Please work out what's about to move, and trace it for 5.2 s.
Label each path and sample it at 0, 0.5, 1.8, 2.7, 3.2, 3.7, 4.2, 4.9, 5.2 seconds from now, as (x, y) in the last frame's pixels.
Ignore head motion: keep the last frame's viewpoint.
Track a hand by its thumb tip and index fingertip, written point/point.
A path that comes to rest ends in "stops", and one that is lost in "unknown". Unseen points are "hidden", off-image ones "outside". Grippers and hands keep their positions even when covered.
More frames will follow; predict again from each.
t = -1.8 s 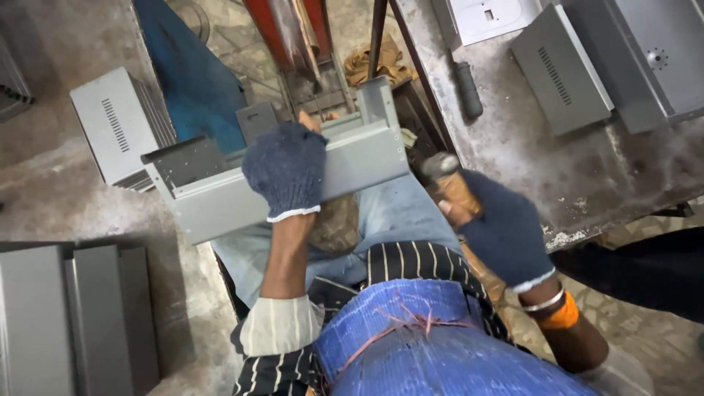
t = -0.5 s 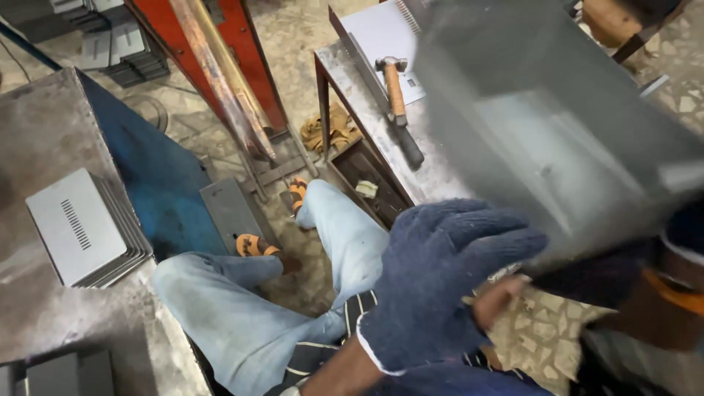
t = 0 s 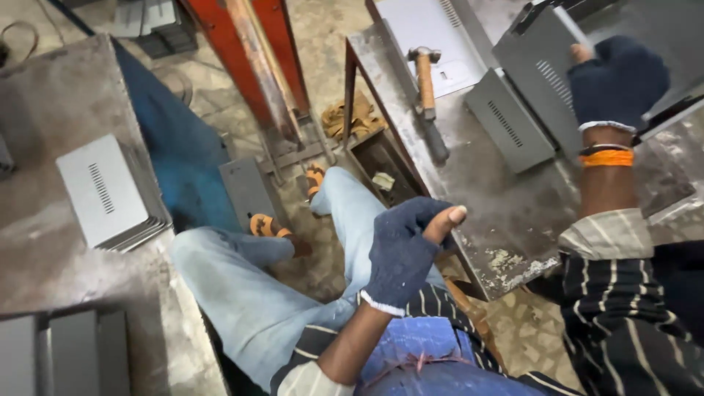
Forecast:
gray sheet-metal enclosure: (616, 72) (468, 111) (468, 111) (468, 111) (468, 111) (468, 111) hidden hidden hidden
gray sheet-metal enclosure: (19, 354) (19, 354) outside hidden (311, 160) (231, 136) (207, 116) (195, 119) (201, 129)
small gray vented end plate: (101, 189) (101, 189) (101, 189) (101, 189) (101, 189) (101, 189) (101, 189) outside (155, 248)
left hand: (460, 213)/(458, 218) (225, 253)/(228, 241) (71, 345)/outside (107, 268)/(23, 290) (359, 200)/(354, 185) (276, 200)/(292, 204) (125, 199)/(68, 190) outside/(2, 225) (169, 230)/(197, 210)
right hand: (581, 69)/(594, 69) (237, 278)/(233, 270) (163, 306)/(167, 297) (202, 212)/(235, 141) (385, 180)/(375, 165) (333, 173)/(329, 155) (326, 176)/(321, 163) (318, 176)/(314, 159) (319, 177)/(316, 156)

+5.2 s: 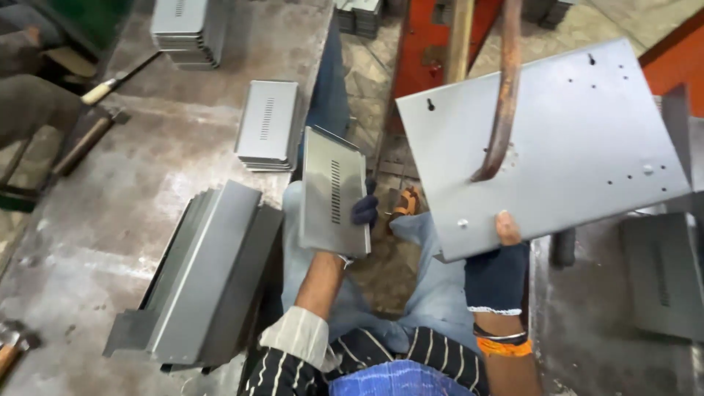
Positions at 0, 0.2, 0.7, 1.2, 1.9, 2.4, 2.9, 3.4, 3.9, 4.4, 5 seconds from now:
gray sheet-metal enclosure: (541, 148) (545, 149) (544, 151) (537, 148) (572, 118) (570, 109) (577, 104) (578, 118) (536, 142) (557, 121) (557, 120)
small gray vented end plate: (334, 191) (353, 189) (408, 199) (411, 181) (434, 141) (438, 135) (443, 125) (446, 138) (463, 225) (506, 220) (509, 222)
left hand: (329, 176)/(362, 174) (354, 191)/(385, 195) (390, 183)/(414, 201) (398, 166)/(422, 175) (465, 227)/(424, 141) (470, 220)/(430, 130) (473, 211)/(436, 122) (478, 221)/(435, 132) (406, 169)/(406, 133) (447, 177)/(464, 152) (440, 180)/(461, 158)
right hand: (503, 218)/(504, 195) (507, 220)/(504, 201) (511, 223)/(507, 207) (508, 222)/(500, 206) (534, 176)/(534, 159) (534, 174)/(527, 164) (538, 162)/(529, 149) (535, 181)/(527, 166) (569, 208)/(554, 190) (617, 176)/(594, 172) (613, 182)/(591, 167)

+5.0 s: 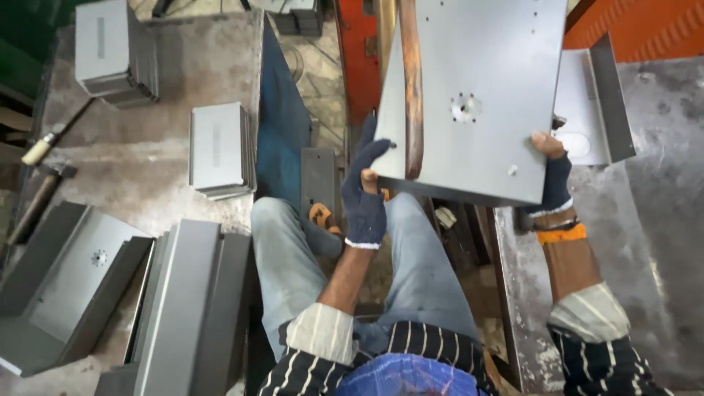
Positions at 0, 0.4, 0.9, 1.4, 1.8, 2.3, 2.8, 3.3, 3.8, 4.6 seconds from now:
gray sheet-metal enclosure: (471, 88) (476, 79) (483, 78) (453, 76) (442, 80) (393, 74) (390, 83) (437, 142) (492, 147) (519, 125)
small gray vented end plate: (453, 194) (466, 187) (481, 190) (450, 185) (435, 185) (381, 182) (373, 183) (382, 184) (390, 162) (399, 169)
left hand: (368, 169)/(389, 143) (383, 169)/(396, 142) (430, 189)/(406, 148) (389, 187)/(370, 143) (370, 187)/(352, 146) (323, 174)/(309, 155) (319, 169)/(312, 176) (364, 154)/(341, 143) (409, 149)/(391, 100) (407, 176)/(392, 120)
right hand: (539, 135)/(519, 125) (546, 121)/(517, 105) (556, 114)/(523, 100) (525, 115)/(514, 117) (498, 119)/(492, 114) (458, 124)/(440, 116) (457, 125)/(440, 122) (478, 155)/(489, 154) (440, 107)/(458, 126) (435, 116)/(463, 131)

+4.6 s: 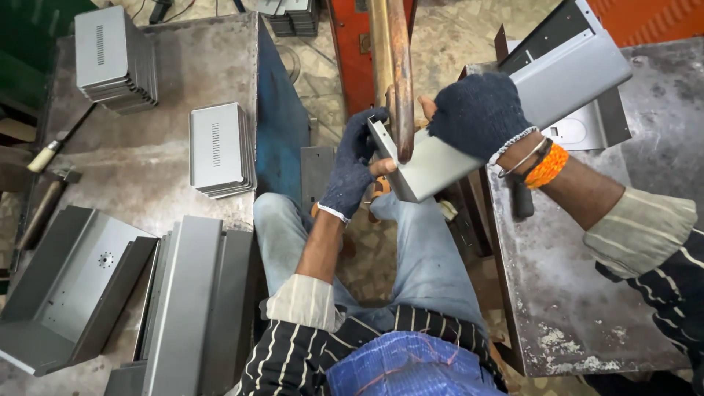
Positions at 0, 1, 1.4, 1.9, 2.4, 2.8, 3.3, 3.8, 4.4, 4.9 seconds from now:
gray sheet-metal enclosure: (506, 110) (496, 98) (484, 96) (491, 130) (428, 220) (331, 174) (302, 132) (305, 134) (309, 139) (311, 127)
small gray vented end plate: (389, 160) (386, 152) (386, 156) (390, 179) (430, 209) (424, 200) (413, 172) (414, 168) (416, 170) (419, 159)
left hand: (398, 166)/(381, 111) (395, 150)/(373, 108) (320, 123)/(370, 109) (315, 145)/(352, 130) (329, 194)/(340, 204) (389, 152)/(367, 170) (377, 130)/(361, 128) (376, 123)/(362, 124) (382, 124)/(368, 122) (383, 104)/(371, 102)
right hand: (423, 105)/(452, 119) (423, 97)/(440, 100) (427, 101)/(440, 101) (430, 135)/(450, 143) (512, 184)/(505, 185) (467, 182)/(471, 152) (406, 180)/(424, 130) (407, 180)/(418, 132) (418, 155)/(419, 125) (435, 126)/(424, 114)

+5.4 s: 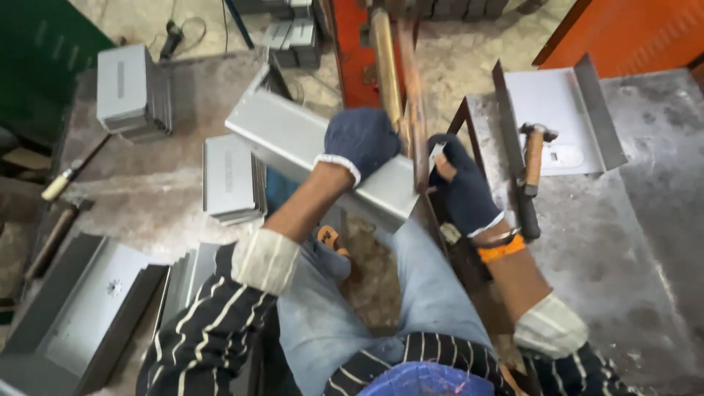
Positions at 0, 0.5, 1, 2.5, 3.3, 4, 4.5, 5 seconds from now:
gray sheet-metal enclosure: (328, 148) (343, 207) (438, 277) (624, 236) stops
small gray vented end plate: (424, 185) (428, 225) (514, 276) (624, 249) stops
gray sheet-metal enclosure: (196, 264) (196, 264) (196, 264) (196, 264) (179, 287) (517, 119) (495, 131) (458, 133)
left hand: (396, 131)/(383, 137) (401, 183)/(385, 190) (515, 246)/(491, 264) (344, 226)/(345, 209) (217, 301)/(200, 250) (495, 217)/(482, 196) (437, 226)/(437, 214) (262, 163)/(237, 146)
right hand: (437, 154)/(429, 143) (456, 198)/(450, 182) (561, 216)/(545, 252) (364, 249)/(355, 241) (251, 290)/(206, 250) (491, 194)/(500, 180) (452, 208)/(451, 186) (440, 208)/(433, 200)

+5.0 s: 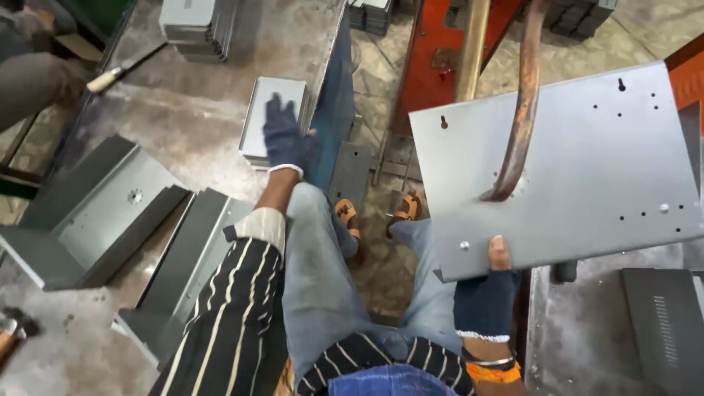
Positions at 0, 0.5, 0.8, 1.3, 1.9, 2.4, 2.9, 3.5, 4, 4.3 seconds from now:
gray sheet-metal enclosure: (556, 171) (550, 182) (544, 185) (555, 183) (550, 178) (553, 179) (550, 176) (561, 180) (561, 181) (552, 180)
small gray vented end plate: (273, 117) (299, 110) (318, 125) (398, 213) (415, 201) (411, 195) (367, 199) (363, 174) (420, 216) (415, 202)
left hand: (315, 132)/(295, 107) (320, 135)/(308, 135) (306, 168)/(322, 160) (397, 228)/(411, 241) (407, 206)/(438, 202) (436, 248)/(411, 205) (416, 250)/(415, 235) (399, 218)/(413, 212) (411, 224)/(438, 235) (402, 205)/(426, 216)
right hand: (501, 245)/(492, 231) (495, 253)/(498, 243) (493, 253)/(492, 242) (507, 251)/(503, 232) (506, 247)/(503, 228) (508, 246)/(509, 227) (499, 244)/(507, 234) (513, 249)/(524, 230) (519, 247)/(517, 229) (518, 238)/(514, 222)

